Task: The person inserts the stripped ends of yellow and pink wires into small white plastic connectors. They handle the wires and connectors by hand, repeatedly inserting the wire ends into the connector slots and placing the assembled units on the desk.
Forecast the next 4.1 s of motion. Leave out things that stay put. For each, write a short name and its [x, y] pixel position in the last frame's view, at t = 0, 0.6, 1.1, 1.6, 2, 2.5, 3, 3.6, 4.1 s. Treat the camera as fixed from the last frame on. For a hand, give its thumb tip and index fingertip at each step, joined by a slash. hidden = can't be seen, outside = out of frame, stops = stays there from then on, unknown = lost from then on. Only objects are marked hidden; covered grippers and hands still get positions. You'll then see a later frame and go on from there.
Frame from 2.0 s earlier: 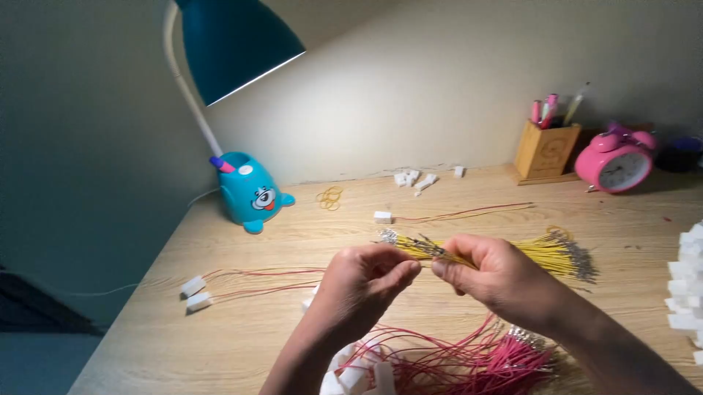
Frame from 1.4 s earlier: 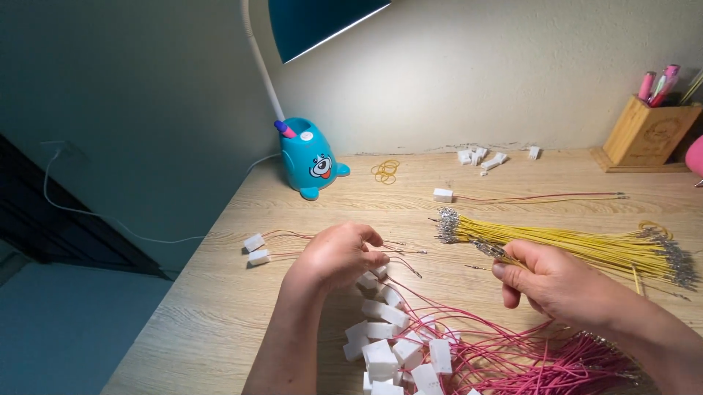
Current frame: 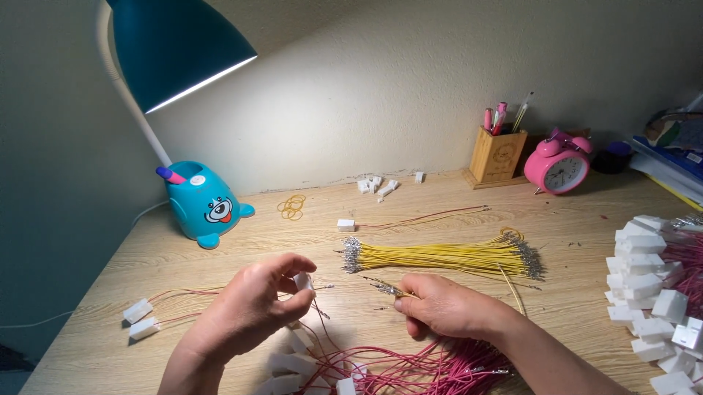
small bunch of yellow wires: [402, 293] [402, 300] [412, 297] [420, 271] [407, 267] [404, 261] [401, 256] stops
white connector with pink wire: [303, 283] [199, 249] [149, 228] [325, 302] [325, 299] [349, 282] [343, 277] stops
left hand: [309, 294]/[317, 278] [215, 269]/[209, 234] [155, 241]/[137, 206] [332, 312]/[335, 299] [343, 311]/[339, 299] [346, 284]/[350, 269] [337, 287]/[345, 266] [332, 272]/[342, 261] [334, 277]/[345, 266]
right hand: [399, 305]/[414, 308] [397, 310]/[409, 319] [407, 309]/[423, 318] [414, 281]/[422, 294] [400, 279]/[411, 295] [392, 272]/[406, 285] [389, 263]/[404, 277] [384, 268]/[390, 275] [387, 259]/[393, 270]

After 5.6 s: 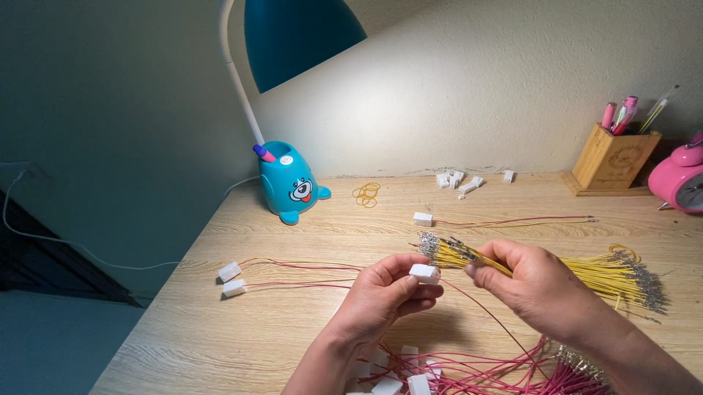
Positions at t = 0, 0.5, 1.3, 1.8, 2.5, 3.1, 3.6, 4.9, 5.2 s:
small bunch of yellow wires: [488, 262] [482, 267] [476, 271] [472, 273] [472, 275] stops
white connector with pink wire: [425, 274] [427, 276] [434, 280] [437, 280] [438, 284] stops
left hand: [421, 277]/[429, 263] [424, 280]/[430, 264] [435, 285]/[436, 269] [433, 284]/[440, 268] [435, 288]/[447, 276] [438, 292]/[449, 274] [441, 294]/[450, 281] [438, 294]/[445, 278] [437, 292]/[444, 278]
right hand: [469, 269]/[477, 283] [465, 278]/[483, 296] [459, 282]/[471, 284] [462, 285]/[463, 288] [461, 286]/[462, 288] [460, 286]/[467, 293] [469, 294]/[472, 297] [464, 286]/[467, 292] [463, 287]/[469, 294]

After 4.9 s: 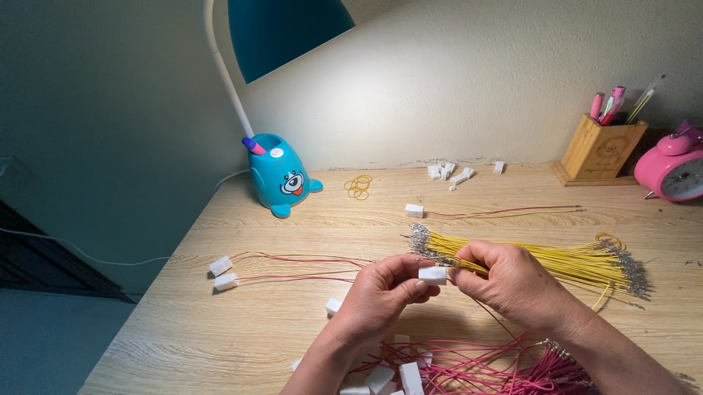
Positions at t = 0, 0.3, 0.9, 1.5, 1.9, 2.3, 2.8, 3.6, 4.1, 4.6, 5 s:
right hand: [455, 275]/[457, 281] [453, 276]/[459, 283] [459, 271]/[469, 288] [461, 278]/[468, 291] [461, 279]/[467, 291] [464, 280]/[474, 287] [460, 279]/[466, 287] [447, 273]/[460, 284] [449, 274]/[462, 284] [454, 273]/[456, 286] [460, 275]/[459, 289]

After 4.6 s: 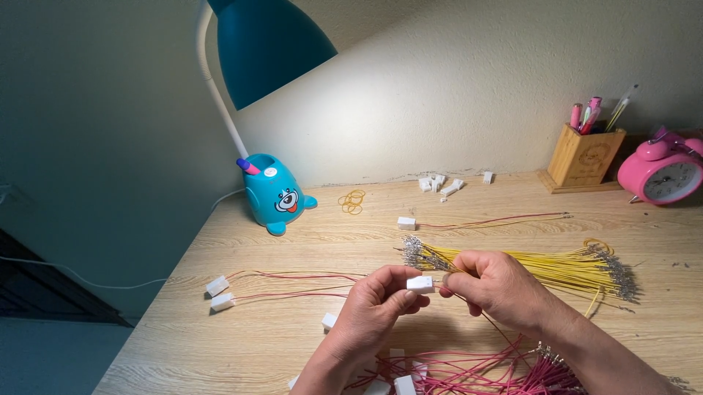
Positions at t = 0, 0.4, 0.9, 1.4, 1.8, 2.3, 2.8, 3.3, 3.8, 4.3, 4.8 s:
small bunch of yellow wires: [453, 268] [458, 272] [460, 276] [456, 277] [456, 280] [460, 274] [459, 278] [457, 280] [452, 284] stops
right hand: [445, 284]/[448, 297] [451, 286]/[451, 300] [439, 284]/[454, 294] [442, 285]/[450, 295] [440, 290]/[452, 296] [447, 285]/[462, 292] [443, 287]/[460, 294] [445, 292]/[460, 297] [451, 297]/[447, 297] [445, 296]/[452, 298] [443, 295]/[452, 297]

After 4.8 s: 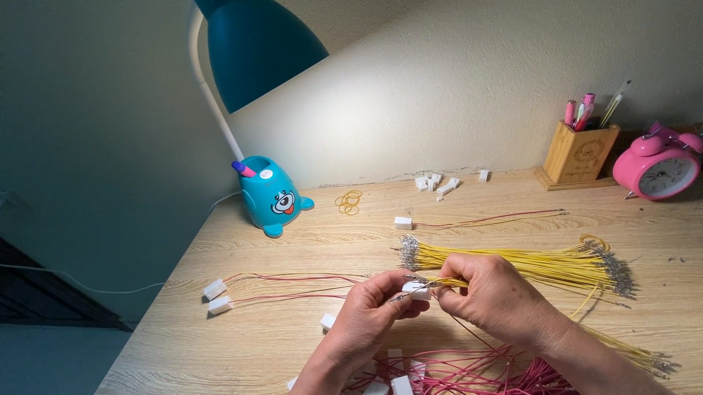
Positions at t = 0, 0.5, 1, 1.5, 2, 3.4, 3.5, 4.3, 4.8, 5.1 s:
small bunch of yellow wires: [447, 282] [447, 285] [446, 282] [448, 280] [453, 269] [453, 276] stops
right hand: [440, 294]/[448, 296] [443, 298]/[453, 297] [445, 297]/[448, 295] [443, 293]/[448, 295] [437, 276]/[450, 289] [440, 290]/[449, 295] [441, 288]/[451, 295] [442, 288]/[448, 292] [435, 287]/[446, 296] [434, 285]/[444, 297]

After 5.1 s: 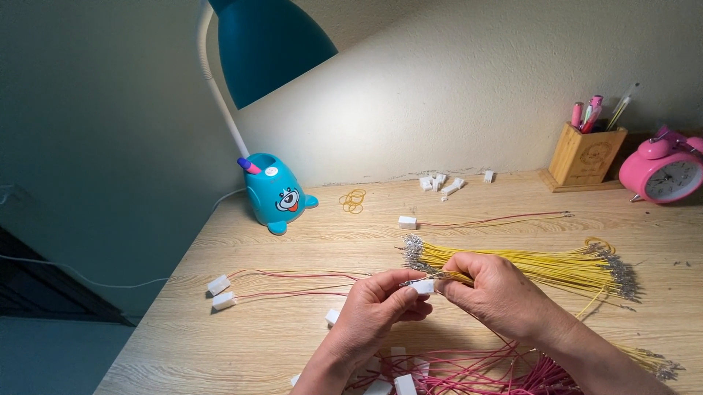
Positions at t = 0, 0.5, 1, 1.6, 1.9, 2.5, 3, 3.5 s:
small bunch of yellow wires: [454, 276] [453, 275] [456, 272] [456, 260] [454, 265] [477, 260] [478, 269] [485, 265]
white connector with pink wire: [423, 286] [419, 283] [421, 283] [420, 281] [420, 281] [304, 267] [235, 282] [238, 288]
left hand: [417, 290]/[427, 278] [413, 286]/[425, 276] [415, 286]/[425, 277] [412, 281]/[422, 276] [413, 280]/[423, 275] [298, 262]/[311, 264] [225, 282]/[235, 273] [226, 288]/[235, 278]
right hand: [438, 284]/[448, 296] [432, 282]/[443, 294] [441, 279]/[449, 291] [441, 265]/[439, 282] [437, 275]/[440, 288] [463, 272]/[465, 282] [469, 281]/[481, 294] [478, 276]/[476, 282]

